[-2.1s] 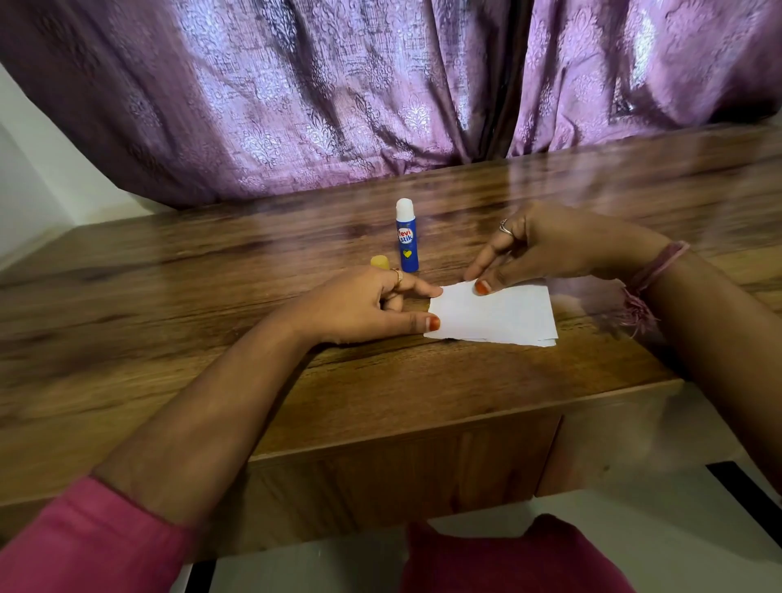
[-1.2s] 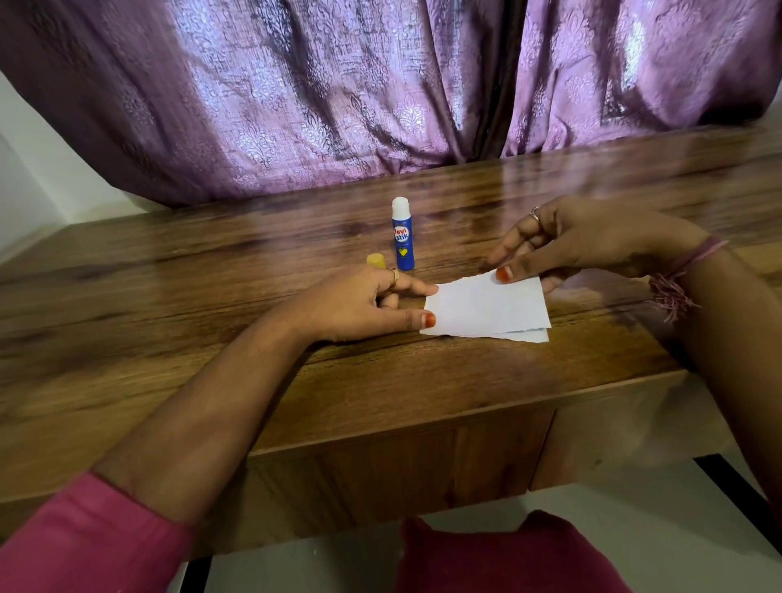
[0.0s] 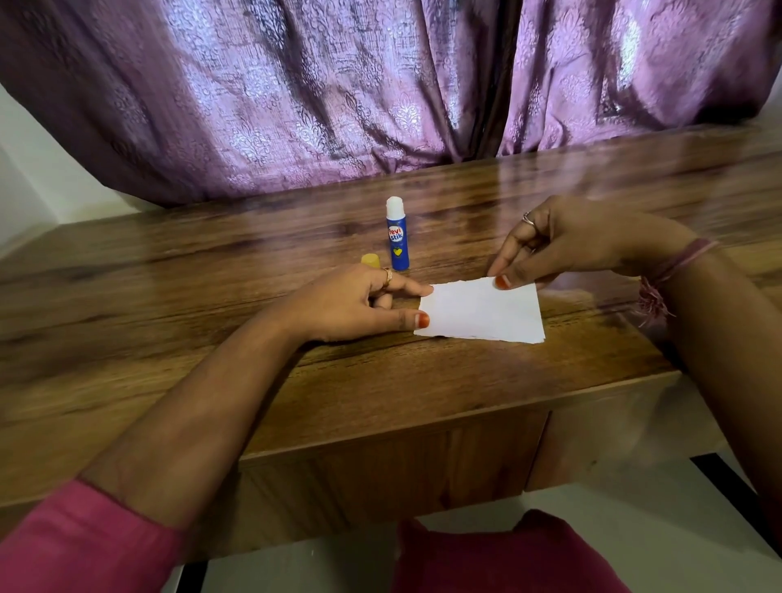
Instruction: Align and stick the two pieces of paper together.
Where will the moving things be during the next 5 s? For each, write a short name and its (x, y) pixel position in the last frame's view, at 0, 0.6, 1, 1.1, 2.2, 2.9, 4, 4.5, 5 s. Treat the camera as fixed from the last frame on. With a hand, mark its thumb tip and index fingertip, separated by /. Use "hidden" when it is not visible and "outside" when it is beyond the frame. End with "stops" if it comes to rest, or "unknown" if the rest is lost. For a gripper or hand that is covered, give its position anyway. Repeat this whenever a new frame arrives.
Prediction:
right hand: (499, 286)/(490, 277) (499, 284)/(490, 276) (499, 285)/(490, 276) (498, 285)/(489, 276) (501, 284)/(489, 275) (501, 287)/(489, 276) (505, 294)/(494, 276) (500, 238)/(501, 240) (475, 270)/(445, 274)

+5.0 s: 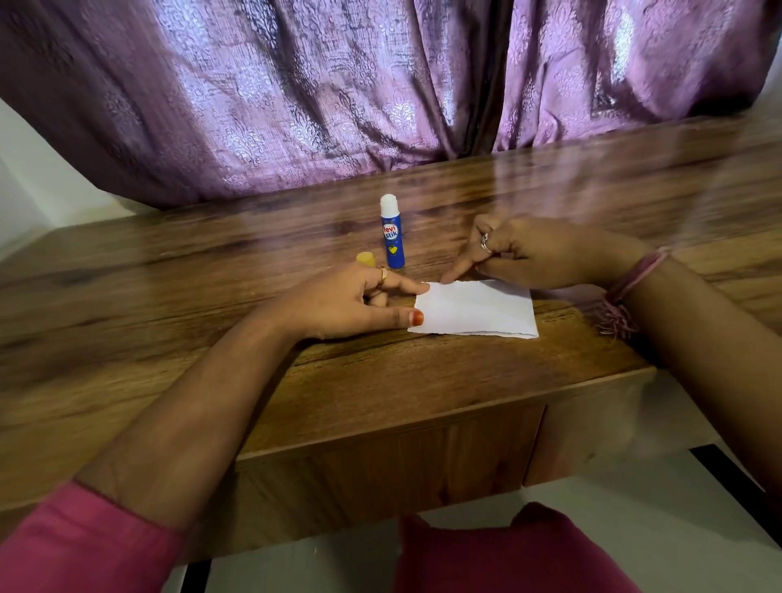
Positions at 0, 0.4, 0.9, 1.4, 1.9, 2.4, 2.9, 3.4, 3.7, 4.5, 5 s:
left hand: (418, 314)/(431, 287) (418, 316)/(432, 286) (419, 314)/(431, 280) (418, 312)/(429, 279) (419, 314)/(430, 282) (415, 314)/(429, 280) (419, 317)/(430, 283) (417, 318)/(430, 282) (419, 313)/(432, 285) (571, 401)/(545, 321) (570, 394)/(545, 324)
right hand: (470, 267)/(440, 273) (473, 271)/(436, 276) (480, 267)/(442, 276) (579, 276)/(555, 289) (543, 274)/(487, 284) (468, 298)/(426, 322) (544, 314)/(493, 338) (578, 310)/(537, 329) (581, 311)/(528, 327) (568, 319)/(529, 323) (570, 306)/(524, 316)

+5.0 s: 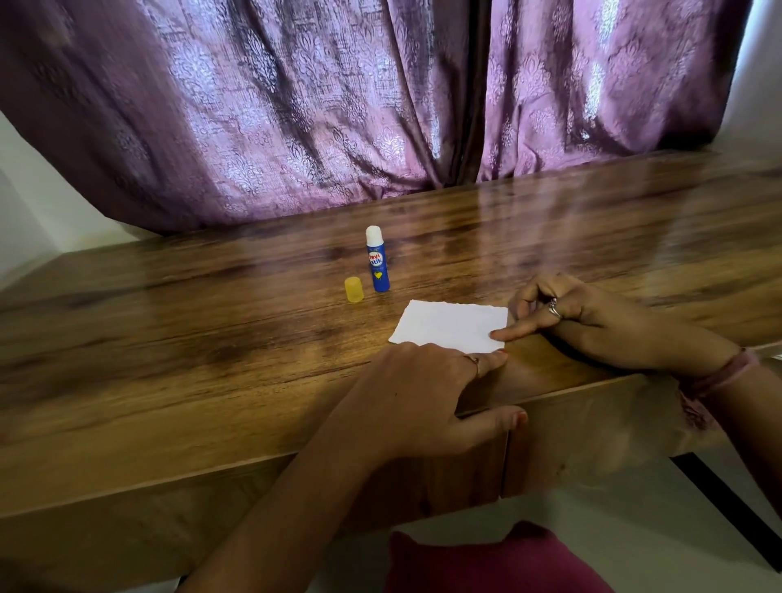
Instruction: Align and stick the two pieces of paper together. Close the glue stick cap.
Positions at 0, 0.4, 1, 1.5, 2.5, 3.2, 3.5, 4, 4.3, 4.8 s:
white paper pieces: (451, 326) (450, 327) (444, 332) (441, 337) (441, 334) (419, 332) (412, 332) (442, 299) (441, 296) (466, 301)
left hand: (527, 403)/(511, 341) (519, 399)/(510, 337) (407, 372)/(397, 320) (405, 368)/(399, 320) (406, 367)/(402, 321) (402, 372)/(391, 309) (395, 363)/(382, 313) (362, 327)/(346, 310) (350, 301)/(329, 288) (386, 266)/(372, 238)
right hand: (536, 325)/(494, 334) (552, 304)/(504, 298) (546, 304)/(506, 296) (438, 301)/(430, 314) (430, 287)/(444, 317) (436, 333)/(410, 295) (435, 345)/(412, 304) (452, 310)/(445, 275) (453, 298)/(446, 258) (421, 246)/(411, 240)

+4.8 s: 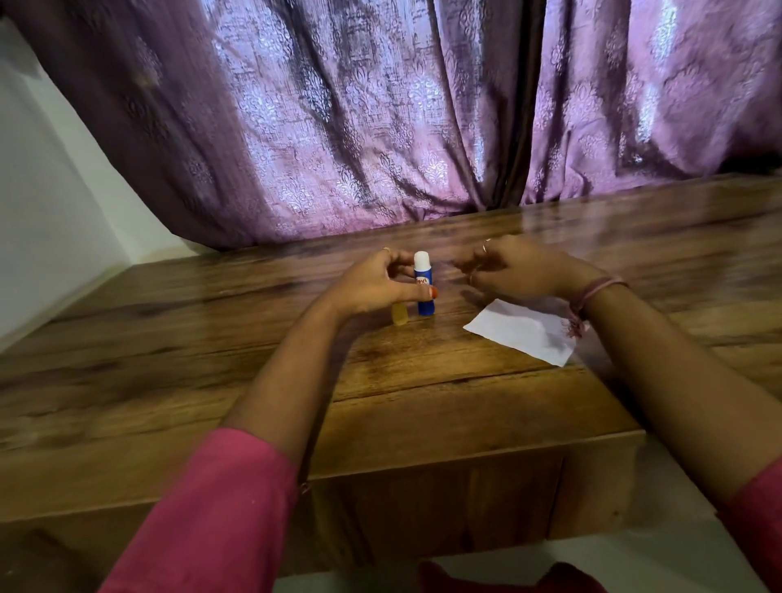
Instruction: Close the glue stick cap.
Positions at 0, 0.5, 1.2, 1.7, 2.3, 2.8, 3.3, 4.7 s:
blue glue stick: (424, 284) (424, 283) (426, 244) (430, 250) (428, 249) (428, 249) (431, 253) (437, 258)
left hand: (433, 293)/(419, 264) (428, 303)/(421, 281) (434, 252)/(432, 241) (434, 260)/(433, 252) (434, 259)/(435, 248) (437, 258)/(437, 249) (439, 262)/(438, 248) (444, 269)/(441, 255)
right hand: (468, 274)/(458, 267) (459, 293)/(450, 286) (439, 276)/(422, 275) (430, 293)/(422, 297) (423, 295)/(410, 289) (425, 294)/(413, 287) (422, 299)/(419, 287) (421, 301)/(428, 295)

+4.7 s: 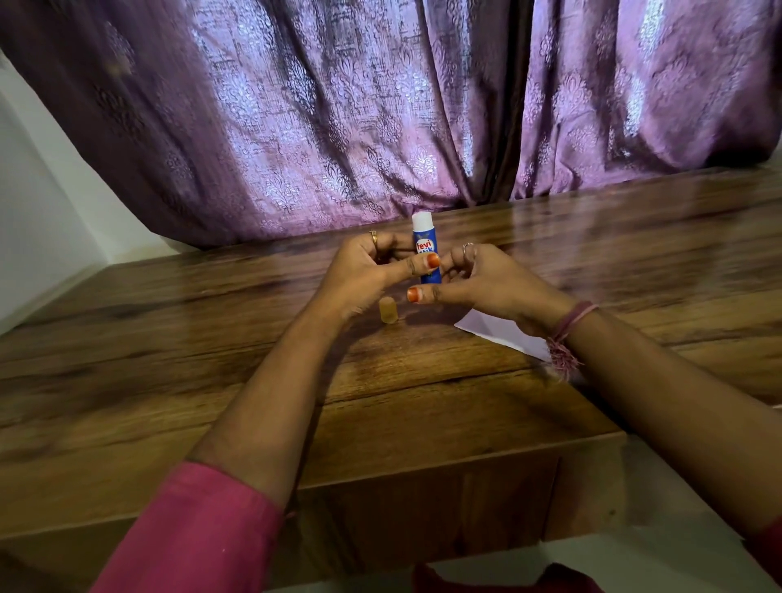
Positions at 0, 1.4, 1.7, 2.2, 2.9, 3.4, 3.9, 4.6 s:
blue glue stick: (426, 251) (431, 259) (427, 261) (421, 276) (415, 274) (417, 274) (416, 260) (416, 290)
yellow glue stick cap: (389, 309) (390, 312) (400, 305) (380, 243) (399, 250) (408, 250) (405, 233) (412, 260)
left hand: (434, 264)/(430, 249) (393, 308)/(395, 286) (394, 307)/(397, 298) (367, 236)/(378, 231) (393, 239)/(400, 235) (402, 242)/(408, 235) (418, 279)/(408, 219) (420, 306)/(413, 269)
right hand: (410, 297)/(417, 291) (421, 301)/(425, 293) (424, 300)/(424, 294) (426, 317)/(423, 307) (416, 311)/(417, 308) (417, 309)/(458, 316) (415, 300)/(458, 304) (468, 244)/(475, 271)

